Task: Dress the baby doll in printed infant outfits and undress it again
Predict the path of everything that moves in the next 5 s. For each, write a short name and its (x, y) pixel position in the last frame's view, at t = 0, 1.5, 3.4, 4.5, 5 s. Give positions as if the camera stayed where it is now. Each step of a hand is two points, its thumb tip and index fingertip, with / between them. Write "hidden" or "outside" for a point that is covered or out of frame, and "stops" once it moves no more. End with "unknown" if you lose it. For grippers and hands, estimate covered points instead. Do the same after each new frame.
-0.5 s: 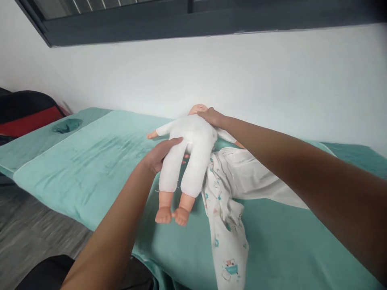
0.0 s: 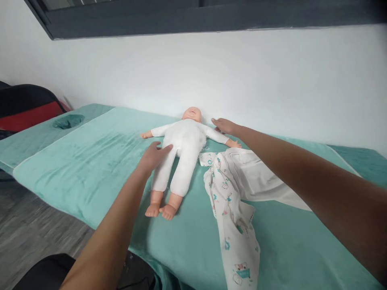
white baby outfit with teal prints: (233, 192) (370, 206) outside hidden hidden
left hand: (171, 145)/(163, 144) (381, 156)/(368, 121) outside unknown
right hand: (212, 119)/(215, 126) outside/(322, 184) (230, 261)/(215, 247) (278, 222)/(265, 213) (306, 202)/(293, 196)

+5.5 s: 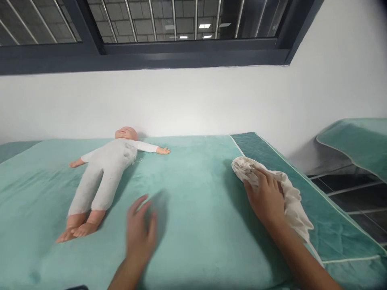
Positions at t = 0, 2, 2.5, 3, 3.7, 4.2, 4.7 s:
white printed baby wrap shirt: (289, 201) (190, 188) (189, 195) (189, 195) (189, 195) (190, 191) (191, 181)
cream printed baby pants: (245, 168) hidden hidden hidden (275, 192) stops
left hand: (151, 213)/(149, 200) (153, 167)/(168, 164) outside outside unknown

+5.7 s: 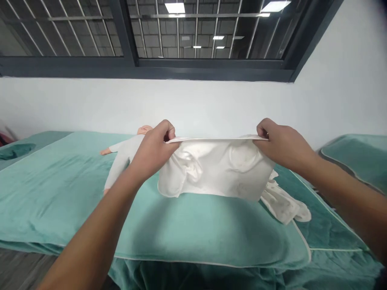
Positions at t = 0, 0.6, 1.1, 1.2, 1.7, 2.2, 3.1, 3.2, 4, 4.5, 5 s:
white printed baby wrap shirt: (215, 168) (202, 204) (216, 187) (220, 175) (203, 175) (208, 174) (201, 179) (200, 178) (200, 169) stops
left hand: (175, 141)/(171, 140) (195, 171)/(198, 176) (195, 160)/(192, 163) (189, 148)/(187, 149) (164, 144)/(176, 138) (162, 156)/(162, 158) (183, 168)/(184, 166) (183, 166)/(182, 164) (191, 159)/(184, 148) (194, 158)/(186, 143) (191, 159)/(186, 149)
right hand: (256, 140)/(263, 140) (237, 169)/(233, 168) (260, 168)/(260, 163) (250, 167)/(249, 161) (258, 166)/(256, 161) (256, 157)/(254, 157) (213, 166)/(214, 166) (212, 166)/(214, 164) (214, 165)/(214, 148) (210, 158)/(215, 145) (211, 161)/(212, 151)

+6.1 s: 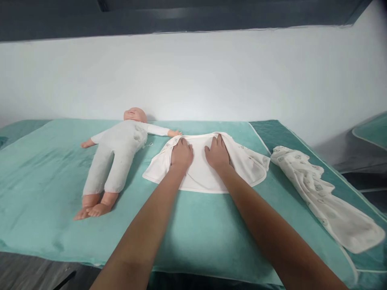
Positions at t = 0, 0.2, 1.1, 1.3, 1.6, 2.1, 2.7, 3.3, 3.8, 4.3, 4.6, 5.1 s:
white printed baby wrap shirt: (200, 164) (200, 163) (195, 166) (195, 166) (195, 166) (204, 165) (205, 166) (211, 167) stops
left hand: (190, 145)/(184, 140) (191, 146)/(184, 137) (187, 175)/(183, 165) (180, 194)/(181, 186) (173, 199)/(172, 195) (152, 177)/(150, 176) (163, 183)/(169, 178) (195, 194)/(201, 191) (179, 178)/(174, 169) (143, 162)/(140, 155) (156, 168)/(163, 160) (160, 165)/(169, 159)
right hand: (208, 147)/(214, 138) (207, 147)/(214, 137) (200, 168)/(204, 155) (201, 181)/(203, 165) (200, 198)/(199, 178) (179, 157)/(176, 150) (183, 149)/(185, 142) (200, 144)/(200, 142) (198, 148)/(200, 141) (197, 149)/(200, 142) (194, 150)/(198, 145) (193, 151)/(196, 150)

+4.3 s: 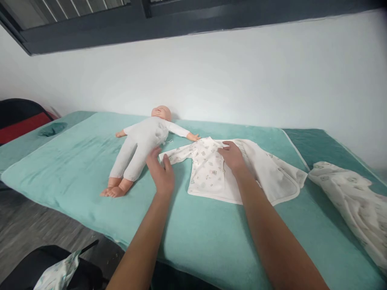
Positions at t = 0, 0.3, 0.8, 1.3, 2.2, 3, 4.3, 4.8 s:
white printed baby wrap shirt: (233, 172) (232, 172) (233, 172) (231, 172) (230, 171) (231, 168) (226, 170) (225, 170)
left hand: (166, 156)/(163, 149) (175, 163)/(183, 156) (181, 161)/(189, 157) (208, 190)/(212, 184) (175, 163)/(173, 162) (186, 147)/(185, 147) (207, 155)/(206, 147) (206, 155)/(206, 148)
right hand: (219, 150)/(222, 143) (216, 151)/(220, 147) (214, 152)/(217, 151) (216, 150)/(216, 152) (208, 153)/(205, 147) (198, 159)/(199, 149) (264, 152)/(266, 154) (288, 151)/(291, 154)

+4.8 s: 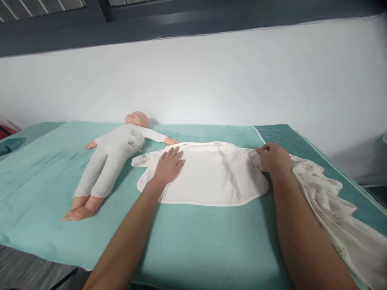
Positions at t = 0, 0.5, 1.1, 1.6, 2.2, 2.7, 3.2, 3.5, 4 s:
left hand: (184, 161)/(184, 153) (184, 161)/(184, 154) (187, 158)/(191, 150) (191, 153)/(192, 143) (194, 153)/(192, 145) (194, 165)/(189, 154) (186, 196)/(182, 178) (111, 210)/(124, 188) (92, 153)/(108, 156)
right hand: (258, 149)/(261, 151) (228, 151)/(228, 144) (216, 153)/(213, 144) (208, 158)/(209, 148) (203, 154)/(210, 145) (201, 162)/(207, 151) (201, 200)/(204, 179) (177, 223)/(177, 191) (135, 128)/(149, 125)

